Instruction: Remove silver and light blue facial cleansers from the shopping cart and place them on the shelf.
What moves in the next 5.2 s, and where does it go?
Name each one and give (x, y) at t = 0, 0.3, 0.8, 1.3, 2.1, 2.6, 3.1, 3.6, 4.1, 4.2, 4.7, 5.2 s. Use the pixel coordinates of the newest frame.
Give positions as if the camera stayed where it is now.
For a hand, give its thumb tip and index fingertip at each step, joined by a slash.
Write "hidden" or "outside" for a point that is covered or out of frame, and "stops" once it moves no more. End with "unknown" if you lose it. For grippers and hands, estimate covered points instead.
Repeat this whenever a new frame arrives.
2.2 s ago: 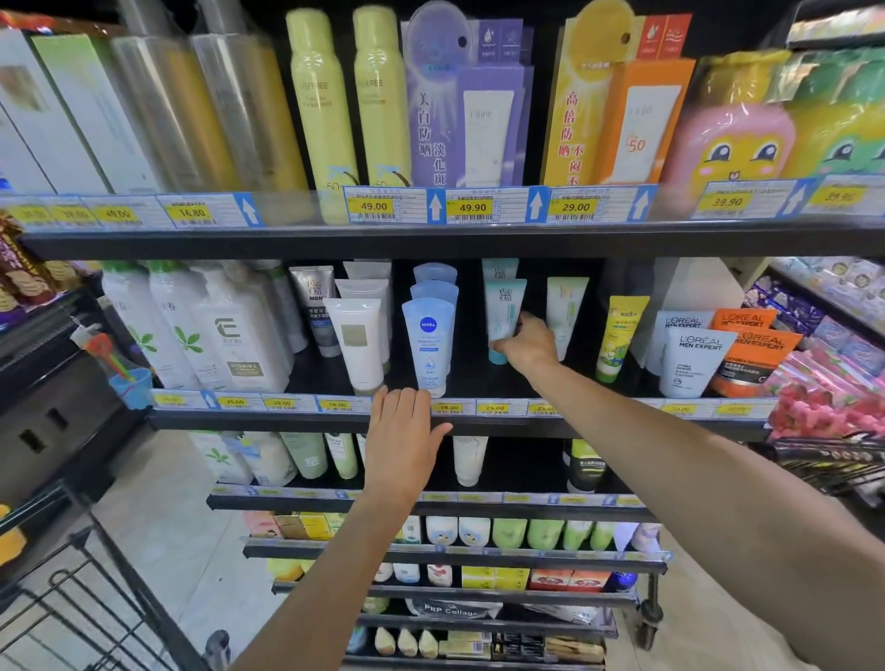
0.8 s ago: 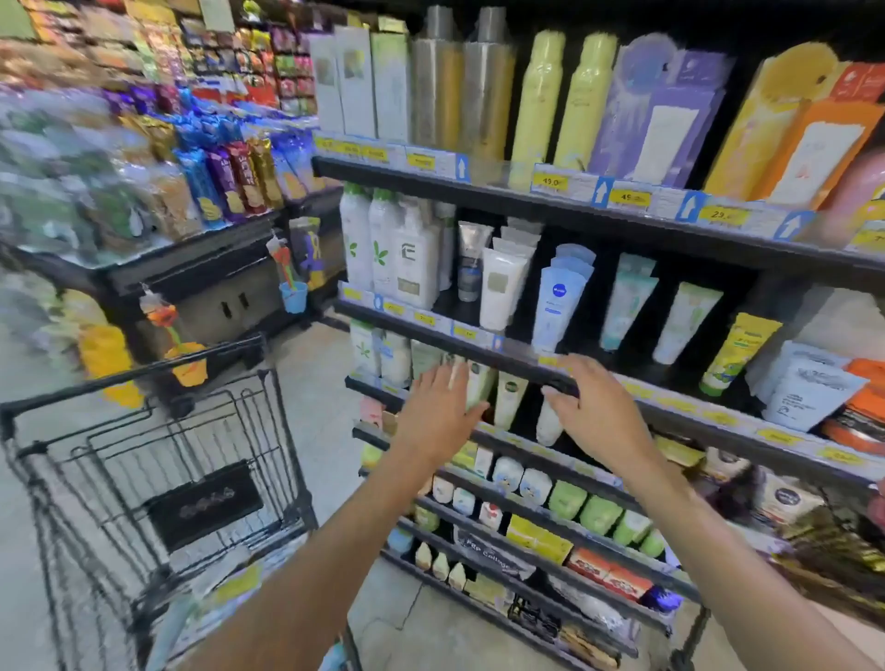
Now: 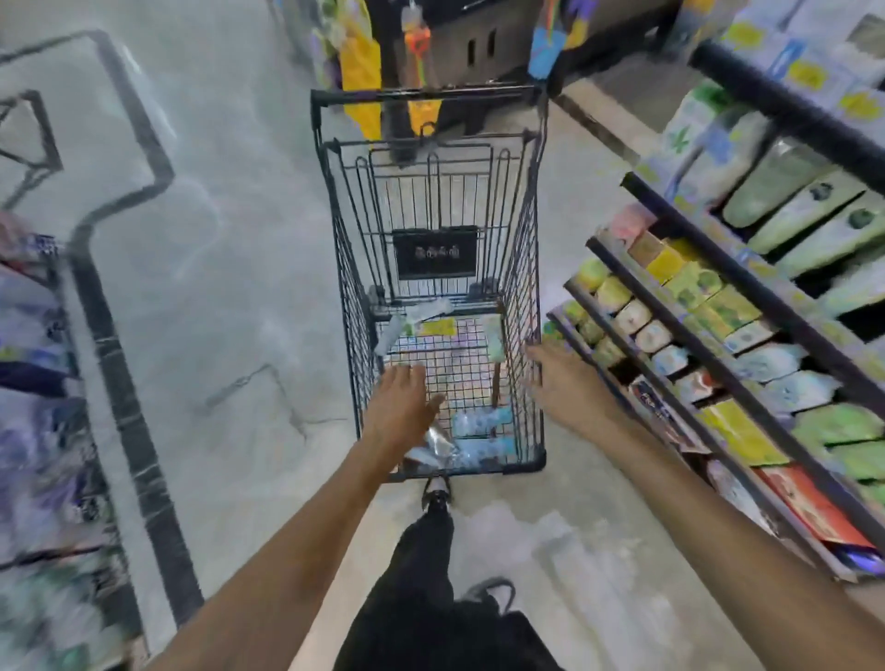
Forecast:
silver MEN facial cleanser tube with blue stripe: (438, 441) (438, 441) (442, 431) (438, 406) (622, 294) (856, 370) outside outside outside outside outside outside
light blue lotion tube with teal cap: (481, 421) (481, 421) (470, 419) (477, 383) (683, 295) outside outside outside outside outside outside outside
left hand: (442, 396)/(419, 374) (426, 406)/(419, 396) (435, 407)/(425, 412) (433, 393)/(424, 387) (579, 361)/(571, 335) (802, 465)/(827, 379) outside outside outside outside outside outside
right hand: (522, 378)/(525, 350) (487, 404)/(488, 384) (496, 429)/(486, 409) (489, 400)/(490, 390) (649, 311)/(665, 284) outside outside outside outside outside outside outside

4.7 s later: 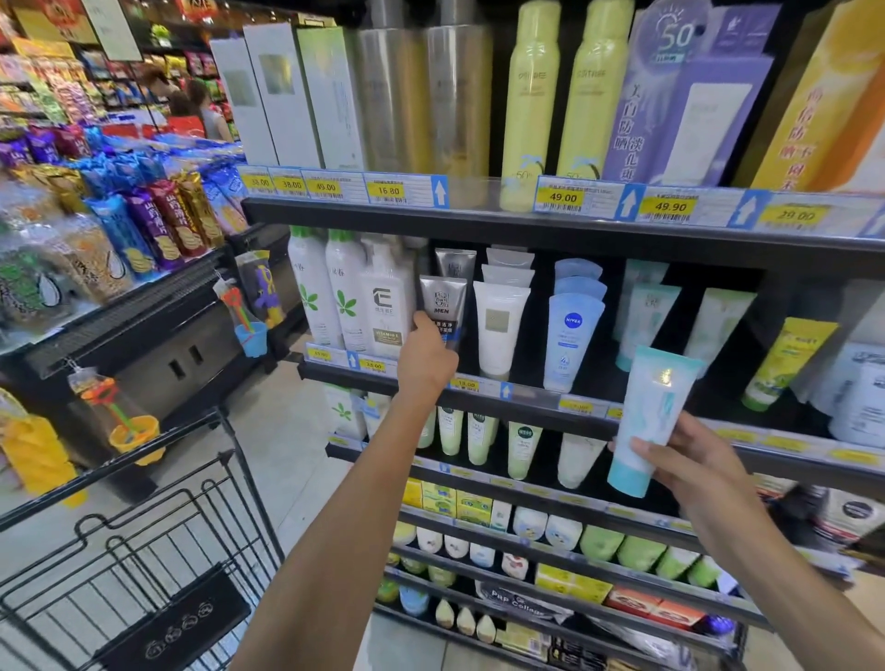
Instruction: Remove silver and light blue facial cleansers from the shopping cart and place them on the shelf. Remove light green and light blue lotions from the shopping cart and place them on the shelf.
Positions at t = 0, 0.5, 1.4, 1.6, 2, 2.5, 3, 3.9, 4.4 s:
light blue lotion tube with teal cap: (650, 421) (660, 421) (709, 346) (672, 342) (649, 358) stops
left hand: (448, 356)/(430, 329) (453, 357)/(435, 340) (578, 414)/(564, 394) (576, 414)/(559, 398) (576, 413)/(558, 398) (576, 413)/(559, 397) (568, 424)/(547, 392) outside outside
right hand: (639, 447)/(636, 401) (645, 445)/(646, 403) (678, 374)/(697, 341) (655, 371)/(671, 331) (638, 390)/(645, 349) (642, 393)/(646, 352) (666, 417)/(681, 380) outside outside

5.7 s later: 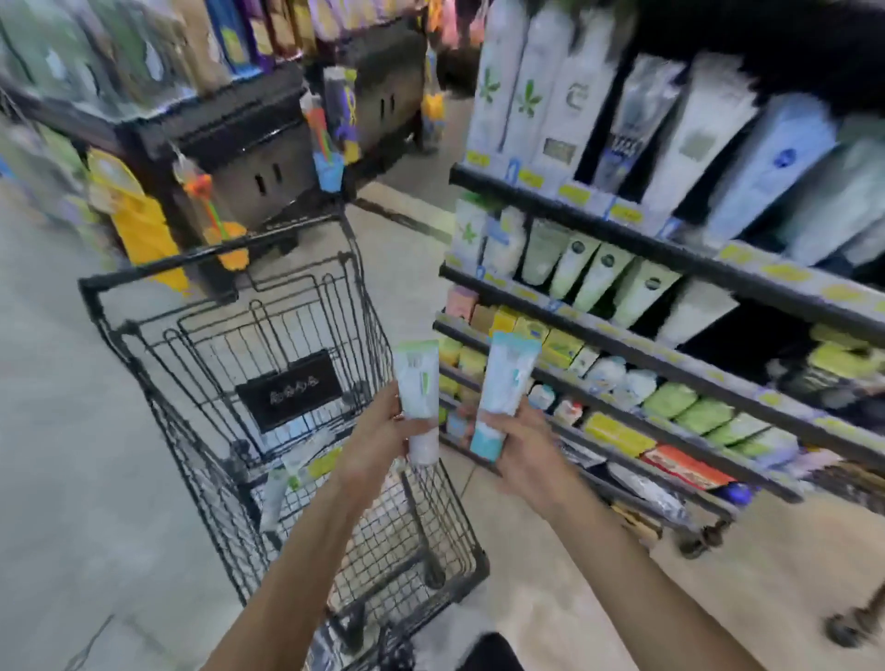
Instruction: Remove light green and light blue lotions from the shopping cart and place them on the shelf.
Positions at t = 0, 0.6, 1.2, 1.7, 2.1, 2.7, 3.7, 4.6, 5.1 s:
light green lotion tube with white cap: (419, 400) (761, 382) outside outside outside outside stops
light blue lotion tube with teal cap: (502, 394) outside outside outside outside outside outside (842, 225) (836, 221)
left hand: (436, 427)/(424, 384) (778, 431)/(762, 361) outside outside outside outside/(883, 236) (735, 292)/(725, 260) stops
right hand: (474, 418)/(475, 393) (865, 453)/(842, 418) outside outside outside outside (838, 230)/(872, 212) (790, 257)/(824, 242) (786, 251)/(819, 235)

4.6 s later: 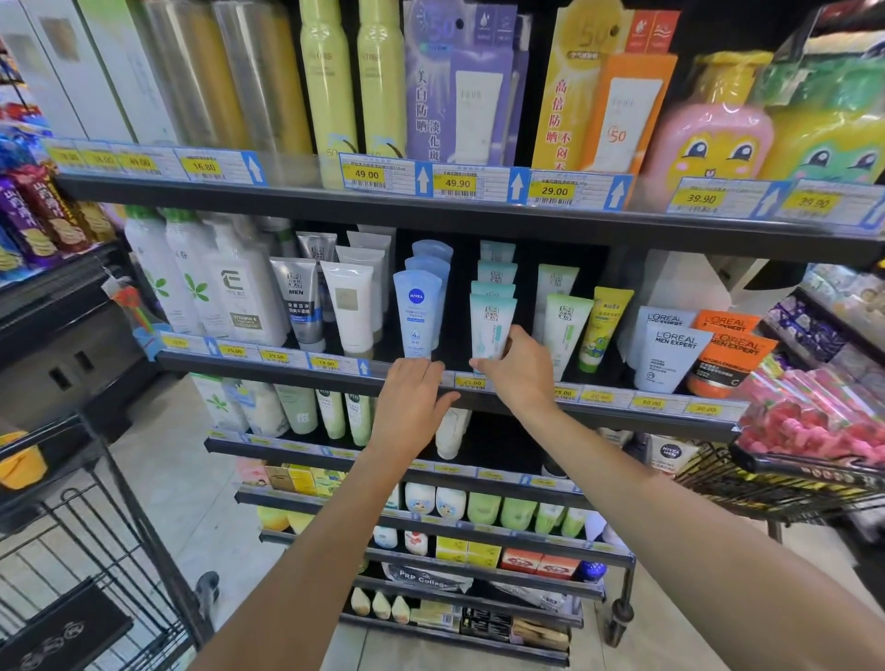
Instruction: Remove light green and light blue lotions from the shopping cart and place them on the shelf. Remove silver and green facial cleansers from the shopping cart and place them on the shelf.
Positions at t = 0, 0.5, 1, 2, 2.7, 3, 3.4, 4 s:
left hand: (452, 397)/(436, 374) (451, 396)/(436, 374) (451, 398)/(436, 374) (372, 489)/(343, 465) outside outside outside outside
right hand: (473, 361)/(497, 340) (473, 354)/(496, 333) (471, 362)/(494, 338) (440, 481)/(451, 424) outside outside outside outside

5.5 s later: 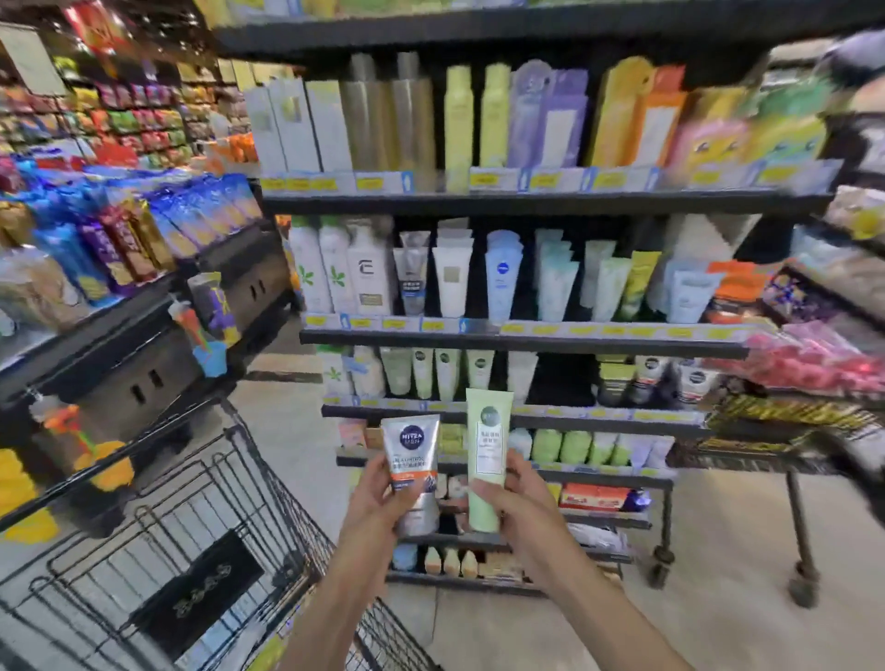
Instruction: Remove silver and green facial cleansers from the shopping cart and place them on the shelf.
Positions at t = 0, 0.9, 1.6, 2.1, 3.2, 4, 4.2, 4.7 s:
silver Nivea Men cleanser tube with orange stripe: (412, 470) (697, 473) (671, 417) (658, 383) (648, 385) stops
green Nivea facial cleanser tube: (487, 458) (786, 496) (757, 439) (751, 424) (739, 417) (653, 403) (628, 411) (542, 412)
left hand: (426, 489)/(410, 454) (737, 509)/(678, 456) (693, 438)/(667, 411) (679, 399)/(656, 383) (656, 401)/(628, 382) (557, 441)/(528, 428) (526, 465)/(495, 448) (448, 451)/(427, 437)
right hand: (465, 490)/(480, 458) (798, 525)/(792, 494) (755, 448)/(752, 434) (747, 430)/(746, 417) (737, 429)/(731, 408) (659, 423)/(650, 399) (634, 432)/(625, 405) (538, 428)/(536, 409)

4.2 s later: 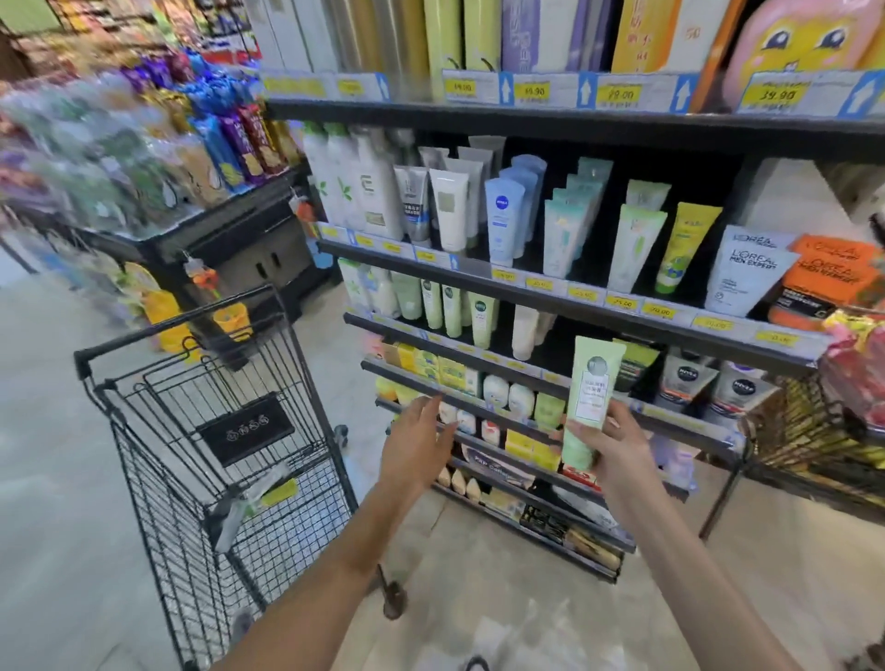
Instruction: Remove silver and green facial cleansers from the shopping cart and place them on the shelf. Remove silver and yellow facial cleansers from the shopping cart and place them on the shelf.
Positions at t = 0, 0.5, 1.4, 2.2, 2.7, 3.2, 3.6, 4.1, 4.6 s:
green Nivea facial cleanser tube: (589, 403) (492, 372) (479, 313) (477, 315) (479, 320) (479, 320) (480, 320) (472, 315) (472, 315)
left hand: (454, 421)/(437, 395) (404, 384)/(395, 365) (432, 342)/(425, 332) (431, 344)/(422, 336) (431, 345)/(422, 338) (431, 346)/(423, 337) (431, 345)/(423, 337) (426, 339)/(419, 327) (316, 375)/(307, 360)
right hand: (566, 427)/(584, 395) (478, 390)/(491, 369) (465, 326)/(480, 315) (467, 328)/(479, 318) (471, 333)/(484, 321) (472, 330)/(486, 321) (472, 332)/(486, 322) (469, 332)/(496, 320) (372, 370)/(388, 349)

